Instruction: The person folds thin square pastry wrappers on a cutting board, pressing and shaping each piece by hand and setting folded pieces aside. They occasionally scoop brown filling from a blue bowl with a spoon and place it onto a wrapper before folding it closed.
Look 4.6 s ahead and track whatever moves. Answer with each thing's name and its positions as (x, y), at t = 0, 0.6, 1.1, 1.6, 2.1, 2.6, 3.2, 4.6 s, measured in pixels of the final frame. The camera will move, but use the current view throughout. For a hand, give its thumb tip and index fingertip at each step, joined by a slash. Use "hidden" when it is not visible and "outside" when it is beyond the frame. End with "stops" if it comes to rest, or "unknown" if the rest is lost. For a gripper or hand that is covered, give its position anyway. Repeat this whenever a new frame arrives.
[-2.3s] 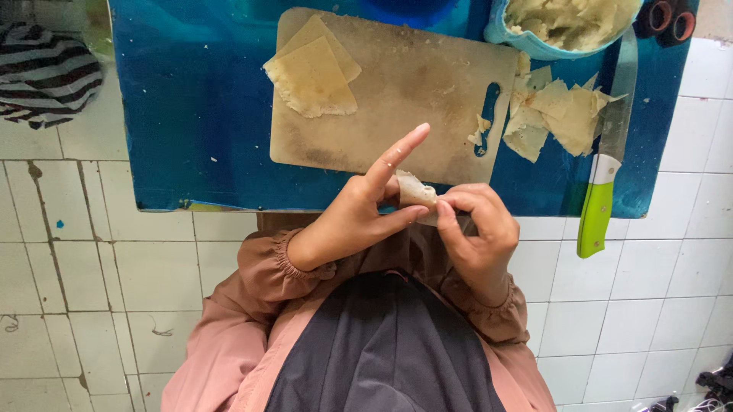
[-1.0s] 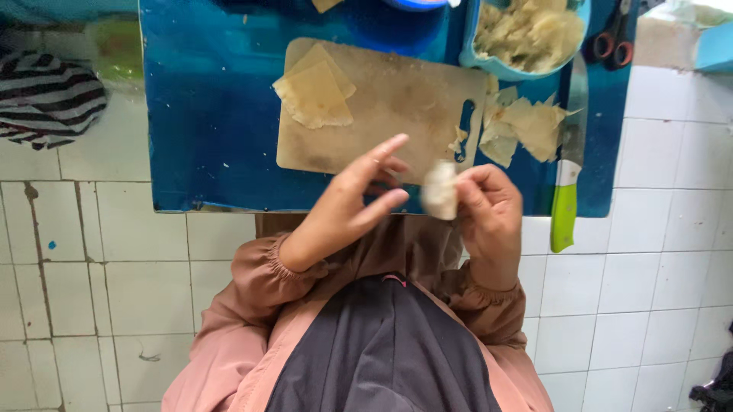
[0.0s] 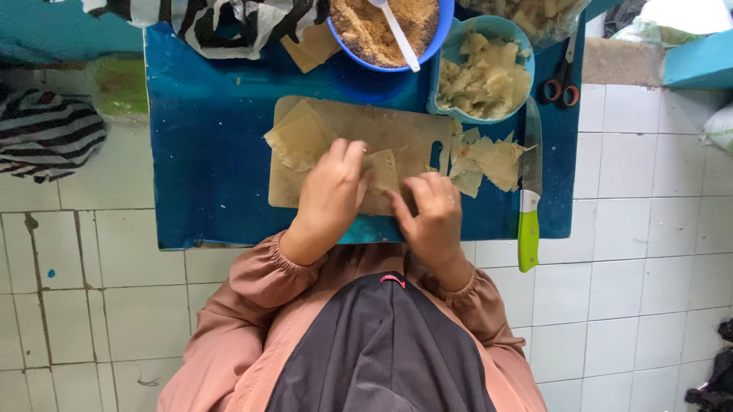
small torn pastry piece: (496, 159) (496, 159) (488, 159) (504, 157) (458, 194) (431, 201) (373, 172) (381, 172)
left hand: (368, 174)/(364, 153) (368, 167)/(367, 146) (359, 172)/(370, 149) (392, 185)/(401, 165) (448, 185)/(451, 177) (423, 209)/(425, 193) (362, 165)/(357, 162) (372, 164)/(361, 161)
right hand: (395, 193)/(405, 186) (462, 192)/(469, 184) (476, 171)/(486, 161) (522, 158)/(514, 151) (467, 182)/(461, 180) (434, 207)/(434, 194) (392, 165)/(397, 156) (448, 109)/(453, 98)

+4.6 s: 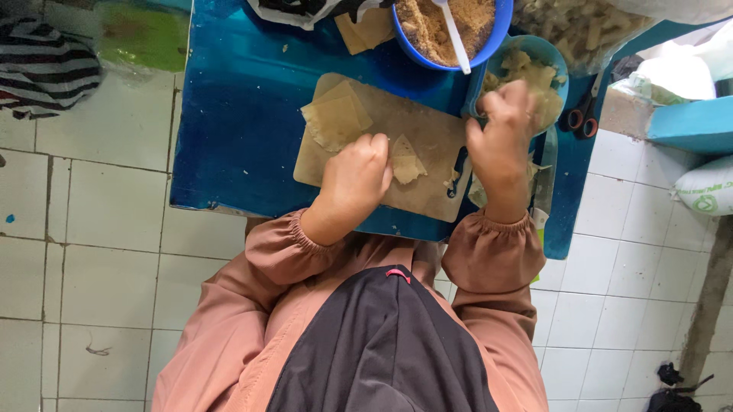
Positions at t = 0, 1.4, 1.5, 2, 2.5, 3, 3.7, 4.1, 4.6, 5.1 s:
white plastic spoon: (454, 32) (454, 32) (454, 32) (451, 22) outside (504, 23) (427, 184) (450, 169) (469, 26) (469, 26)
left hand: (389, 159)/(380, 154) (388, 159)/(375, 158) (385, 161)/(373, 160) (386, 163)/(379, 159) (391, 166)/(384, 161) (388, 166)/(379, 160) (382, 161)/(374, 157) (388, 164)/(385, 165) (393, 165)/(383, 165) (390, 178)/(400, 175)
right hand: (472, 120)/(479, 110) (491, 148)/(488, 117) (497, 143)/(500, 110) (471, 60)/(490, 48) outside (559, 24)/(536, 20) (445, 210)/(439, 195) (464, 198)/(464, 192) (494, 61)/(507, 43) (418, 168)/(421, 164)

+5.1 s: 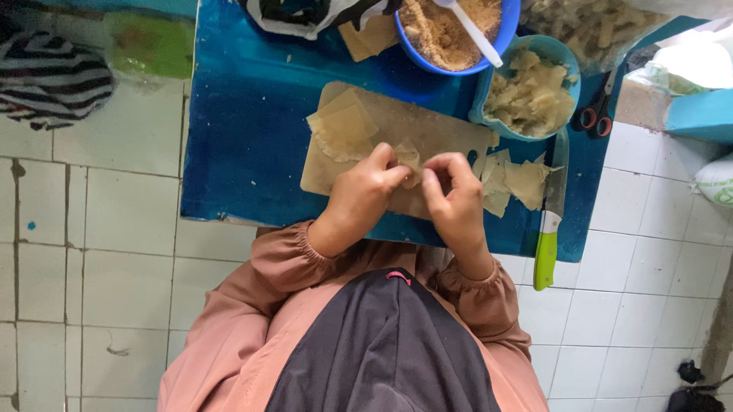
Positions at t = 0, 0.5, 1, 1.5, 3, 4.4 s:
left hand: (398, 183)/(408, 180) (395, 173)/(394, 170) (381, 186)/(390, 173) (397, 178)/(388, 170) (392, 158)/(394, 152) (392, 159)/(401, 125)
right hand: (426, 172)/(428, 167) (412, 174)/(414, 170) (414, 171)/(417, 172) (410, 168)/(416, 169) (411, 169)/(415, 163) (422, 165)/(419, 133)

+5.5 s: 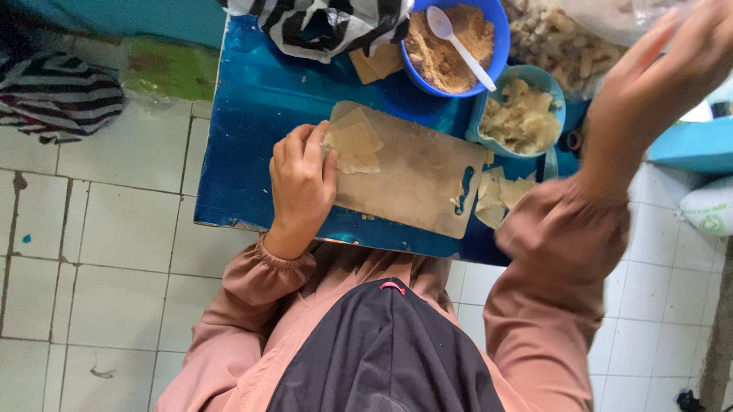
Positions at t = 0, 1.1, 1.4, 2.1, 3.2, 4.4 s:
thin square pastry wrapper: hidden (492, 186) (468, 190) (433, 190) (425, 169) (425, 169)
ragged pastry wrapper piece: hidden hidden (524, 197) (524, 197) (515, 191) (401, 224)
left hand: (334, 153)/(324, 119) (454, 212)/(463, 190) (432, 193)/(432, 174) (410, 195)/(420, 184) (428, 194)/(430, 188) (386, 201)/(400, 215)
right hand: (626, 49)/(626, 37) (498, 195)/(497, 185) (467, 196)/(475, 186) (444, 194)/(443, 185) (532, 199)/(526, 195) (412, 230)/(411, 222)

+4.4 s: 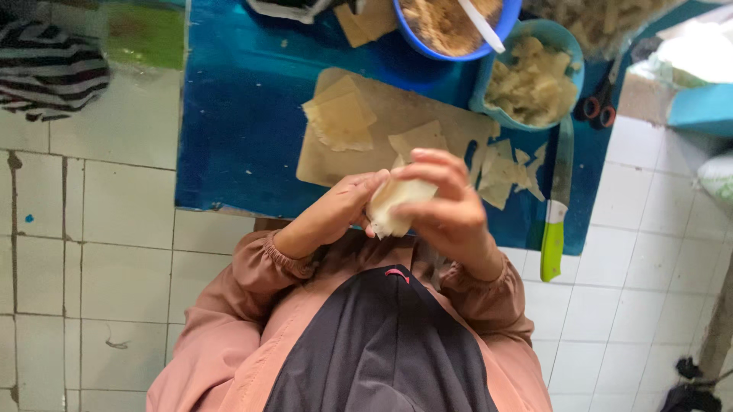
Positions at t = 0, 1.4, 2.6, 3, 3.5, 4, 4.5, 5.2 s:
ragged pastry wrapper piece: (397, 204) (341, 159) (513, 147) (410, 162) (413, 168) (414, 191) (423, 168) (423, 168)
thin square pastry wrapper: hidden (323, 154) (328, 129) stops
left hand: (383, 178)/(398, 193) (318, 154)/(329, 135) (419, 141)/(428, 119) (388, 157)/(398, 140) (398, 162)/(396, 155) (402, 174)/(398, 167) (405, 148)/(392, 133) (404, 146)/(392, 140)
right hand: (409, 210)/(408, 202) (366, 155)/(361, 146) (512, 152)/(513, 155) (408, 190)/(408, 169) (427, 156)/(429, 145) (436, 181)/(443, 172) (462, 150)/(472, 136) (468, 112)/(471, 105)

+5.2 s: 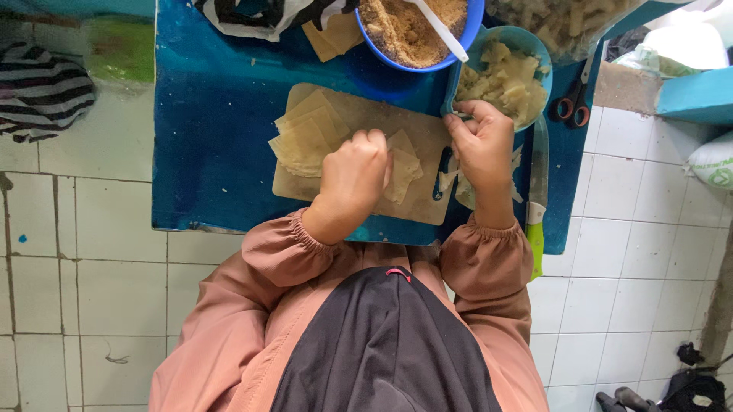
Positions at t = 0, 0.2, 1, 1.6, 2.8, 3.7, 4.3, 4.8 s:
white plastic spoon: (440, 27) (440, 27) (440, 27) (440, 27) (440, 27) outside (494, 27) (440, 185)
left hand: (385, 153)/(373, 147) (385, 154)/(380, 143) (396, 159)/(388, 140) (391, 155)/(377, 146) (389, 151)/(378, 147) (389, 160)/(380, 156) stops
right hand: (447, 116)/(450, 109) (451, 116)/(461, 112) (453, 114)/(461, 108) (434, 164)/(409, 134) (474, 141)/(470, 117) outside (549, 24)/(526, 23) (467, 196)/(457, 186)

